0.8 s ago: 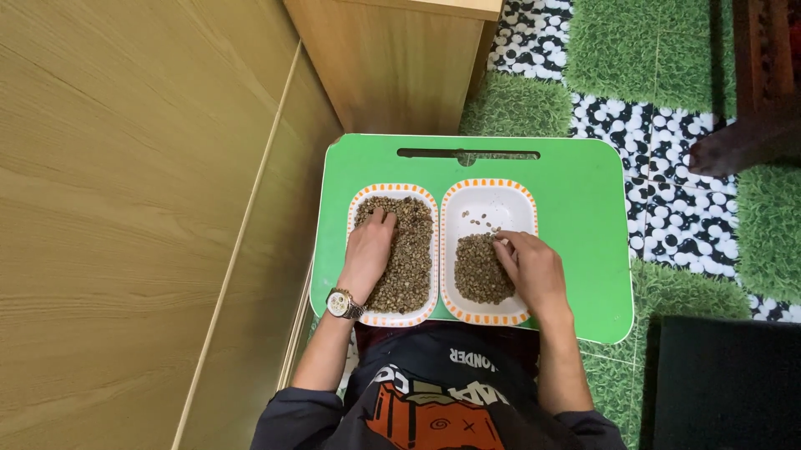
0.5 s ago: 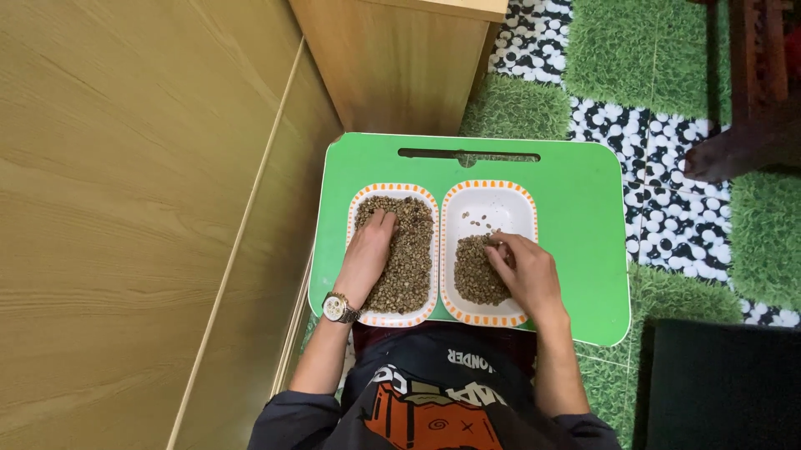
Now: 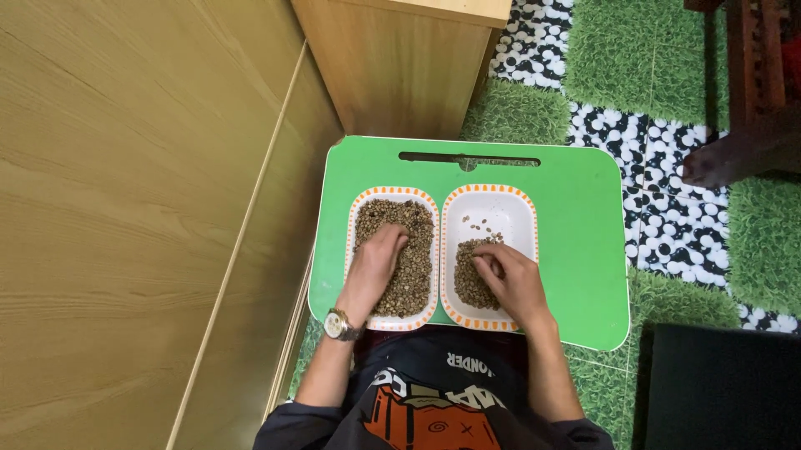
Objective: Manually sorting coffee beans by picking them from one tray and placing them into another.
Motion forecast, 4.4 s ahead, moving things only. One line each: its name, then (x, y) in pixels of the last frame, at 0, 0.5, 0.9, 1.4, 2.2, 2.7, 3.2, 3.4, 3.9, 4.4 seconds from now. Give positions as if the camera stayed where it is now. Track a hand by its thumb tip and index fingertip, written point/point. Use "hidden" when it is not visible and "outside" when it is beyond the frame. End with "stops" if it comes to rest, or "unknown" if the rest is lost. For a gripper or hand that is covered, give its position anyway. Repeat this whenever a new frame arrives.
small brown coffee bean: (405, 235) (461, 267) (473, 265) hidden hidden hidden hidden hidden hidden hidden
small brown coffee bean: hidden hidden hidden hidden hidden (464, 261) (488, 260) (487, 258) hidden hidden
left hand: (406, 238)/(410, 237) (460, 272)/(463, 270) (470, 268)/(468, 268) (449, 248)/(445, 243) (393, 242)/(394, 239) (459, 265)/(463, 264) (481, 264)/(487, 263) (478, 262)/(486, 260) (475, 255)/(481, 247) (478, 256)/(481, 250)
right hand: (478, 263)/(475, 254) (467, 270)/(460, 270) (477, 273)/(477, 268) (492, 262)/(495, 258) (487, 266)/(491, 261) (462, 272)/(470, 259) (488, 264)/(488, 257) (491, 261)/(490, 257) (492, 260)/(495, 259) (497, 258)/(499, 259)

